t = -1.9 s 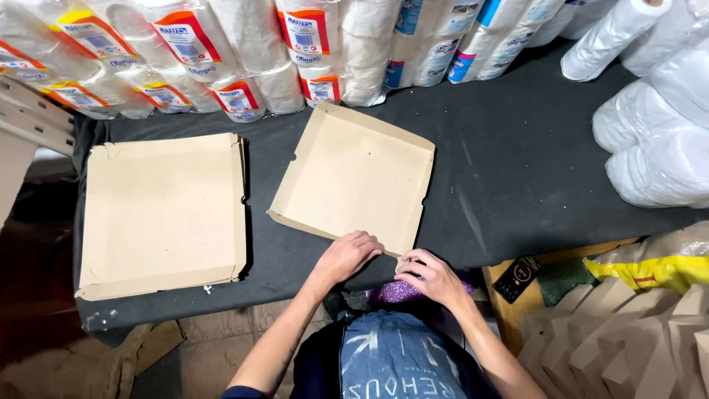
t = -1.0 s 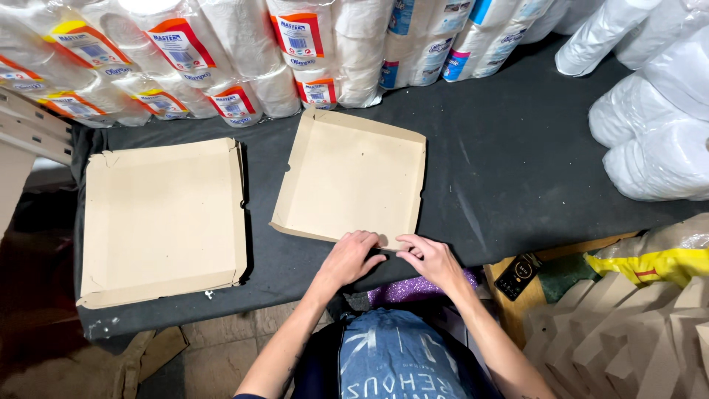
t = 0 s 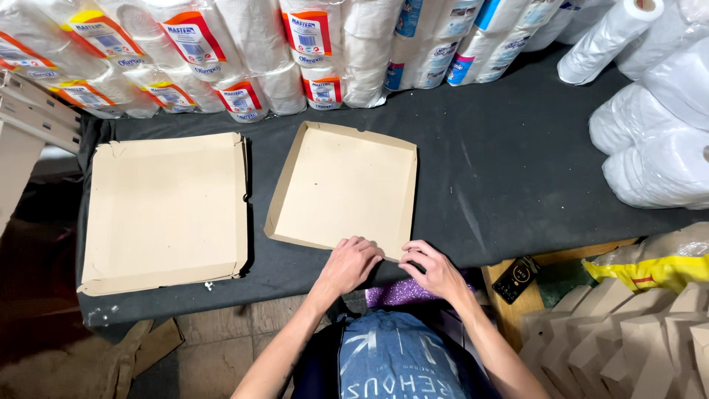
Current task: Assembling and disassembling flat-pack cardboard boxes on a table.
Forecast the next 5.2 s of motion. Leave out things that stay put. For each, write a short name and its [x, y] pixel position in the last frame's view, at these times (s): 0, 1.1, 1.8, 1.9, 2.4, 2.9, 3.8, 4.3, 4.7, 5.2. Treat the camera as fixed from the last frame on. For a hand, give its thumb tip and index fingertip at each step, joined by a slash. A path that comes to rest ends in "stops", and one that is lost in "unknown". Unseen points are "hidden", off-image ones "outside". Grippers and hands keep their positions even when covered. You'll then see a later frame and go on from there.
brown cardboard box tray: [346, 190] [366, 190] [356, 179] [356, 179] [357, 178] [377, 195] [527, 147] [525, 157] [519, 156] [519, 156]
left hand: [382, 259]/[377, 261] [324, 271]/[331, 251] [379, 252]/[376, 254] [384, 248]/[384, 251] [379, 250]/[382, 247] [400, 263]/[405, 262] [395, 253]/[394, 226] [301, 265]/[286, 244] [233, 265]/[230, 258] [219, 260]/[223, 260]
right hand: [403, 266]/[404, 265] [426, 240]/[416, 227] [383, 264]/[389, 261] [393, 256]/[397, 257] [388, 254]/[395, 242] [448, 225]/[426, 221] [552, 192]/[538, 185] [552, 201]/[573, 215] [450, 220]/[471, 213] [361, 264]/[361, 263]

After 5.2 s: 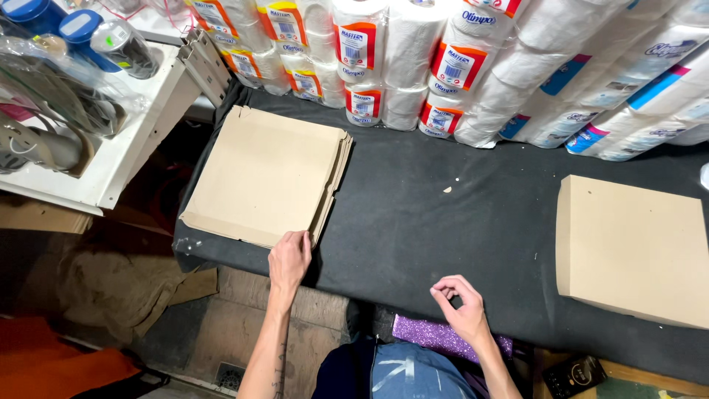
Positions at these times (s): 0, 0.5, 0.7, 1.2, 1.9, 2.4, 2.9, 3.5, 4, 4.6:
brown cardboard box tray: [269, 177] [389, 218] [418, 226] [420, 222] [439, 220] [449, 217] [454, 211] [457, 217] [442, 225] [446, 217]
left hand: [308, 236]/[309, 237] [443, 302]/[444, 294] [435, 300]/[443, 296] [454, 296]/[444, 297] [382, 296]/[395, 288] [429, 300]/[430, 293] [458, 289]/[448, 289] [406, 266]/[408, 262] [423, 307]/[430, 293] [446, 287]/[435, 287]
right hand: [435, 292]/[435, 291] [451, 296]/[443, 287] [485, 306]/[476, 301] [468, 301]/[472, 293] [453, 302]/[446, 288] [453, 315]/[457, 301] [467, 307]/[465, 299] [495, 303]/[490, 295] [469, 311]/[483, 274] [465, 317]/[467, 315]

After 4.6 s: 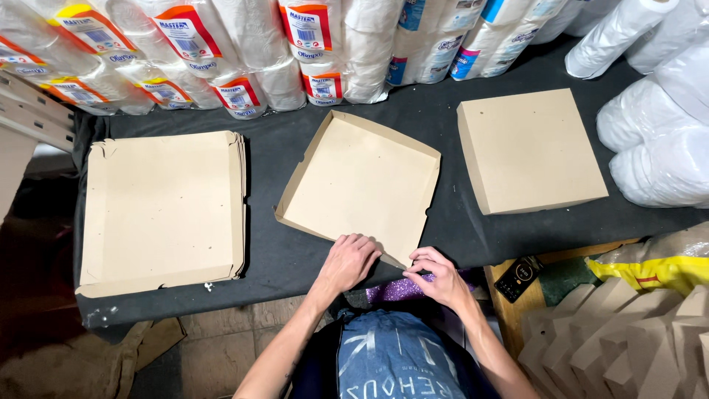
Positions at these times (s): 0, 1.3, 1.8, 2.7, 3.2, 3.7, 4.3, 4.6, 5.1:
brown cardboard box tray: [361, 186] [359, 185] [369, 182] [358, 178] [362, 183] [456, 199] [513, 192] [559, 165] [564, 143]
left hand: [382, 254]/[372, 257] [388, 249]/[388, 252] [332, 256]/[341, 245] [380, 248]/[373, 252] [370, 251]/[366, 252] [348, 262]/[354, 257] [415, 207]/[397, 190] [456, 177]/[445, 162] [473, 137]/[456, 135]
right hand: [408, 275]/[409, 272] [403, 262]/[405, 259] [439, 235]/[430, 229] [388, 260]/[391, 259] [408, 256]/[412, 240] [428, 255]/[422, 231] [540, 231]/[560, 214] [582, 202]/[608, 195] [570, 198]/[599, 193]

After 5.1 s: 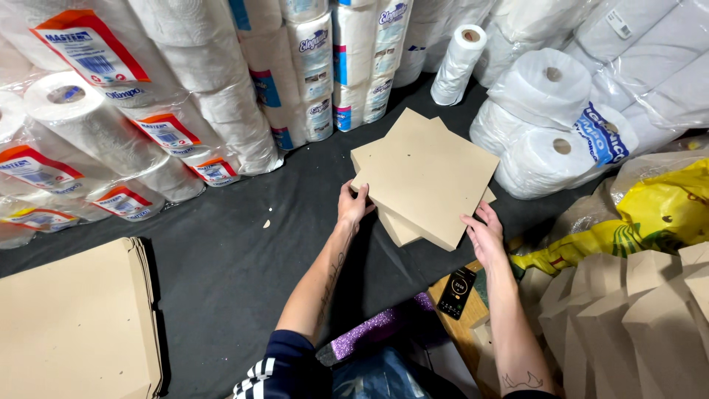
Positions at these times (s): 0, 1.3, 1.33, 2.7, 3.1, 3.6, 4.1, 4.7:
brown cardboard box tray: [72, 327] [72, 327] [72, 327] [131, 360] [106, 370] [102, 360] [205, 334] [270, 250]
flat brown cardboard box blank: hidden hidden hidden hidden [140, 367] [29, 360] [66, 350] [66, 350]
left hand: [364, 183]/[353, 183] outside outside [205, 357]/[205, 355] [163, 380]/[166, 373] [160, 380]/[165, 367] [284, 367]/[273, 334] [307, 322]/[306, 322]
right hand: [460, 216]/[485, 204] [270, 354]/[271, 360] [269, 354]/[270, 360] [214, 339]/[216, 329] [207, 358]/[201, 341] [180, 375]/[182, 332] [279, 324]/[273, 324] [336, 326]/[332, 323]

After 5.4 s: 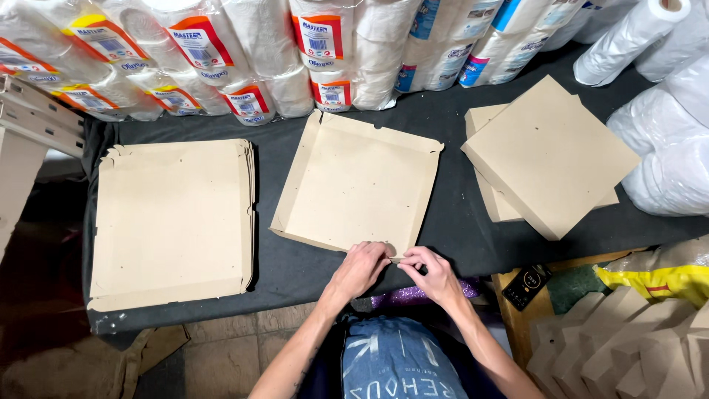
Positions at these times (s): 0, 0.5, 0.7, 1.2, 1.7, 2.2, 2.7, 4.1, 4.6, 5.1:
brown cardboard box tray: [359, 185] [358, 189] [368, 196] [370, 200] [373, 191] [373, 192] [363, 202] [365, 190] [369, 190] [373, 193]
left hand: [391, 261]/[389, 260] [330, 265]/[337, 260] [370, 286]/[374, 277] [382, 295]/[376, 277] [395, 269]/[386, 270] [345, 262]/[345, 254] [383, 303]/[392, 278] [392, 260]/[387, 265] [336, 275]/[346, 258] [377, 275]/[374, 266]
right hand: [402, 264]/[403, 257] [420, 252]/[414, 251] [384, 277]/[374, 267] [404, 291]/[405, 287] [406, 284]/[411, 282] [429, 266]/[422, 260] [403, 287]/[404, 267] [405, 270]/[408, 270] [434, 248]/[425, 242] [407, 280]/[409, 264]

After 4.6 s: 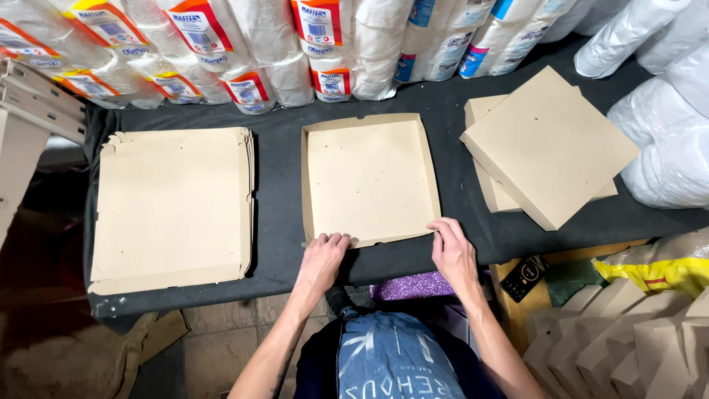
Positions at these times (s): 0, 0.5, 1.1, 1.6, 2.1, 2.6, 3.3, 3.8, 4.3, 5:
brown cardboard box tray: [549, 146] [549, 146] [549, 146] [549, 146] [549, 146] [549, 146] [580, 158] [554, 150] stops
brown cardboard box tray: [370, 180] [374, 182] [375, 177] [375, 186] [425, 201] [525, 160] [441, 99] [344, 120] [340, 129] [359, 129]
left hand: [336, 263]/[346, 247] [377, 263]/[373, 254] [389, 248]/[383, 252] [345, 246]/[349, 246] [311, 258]/[314, 250] [459, 255]/[448, 211] [420, 200]/[415, 185] [353, 209]/[331, 181] [347, 218]/[327, 188] [364, 219]/[349, 194]
right hand: [434, 237]/[425, 231] [406, 269]/[408, 253] [401, 258]/[406, 256] [424, 255]/[428, 235] [423, 259]/[428, 229] [527, 249]/[534, 232] [577, 212]/[576, 226] [565, 220]/[566, 225] [581, 220]/[580, 221] [588, 220]/[588, 221]

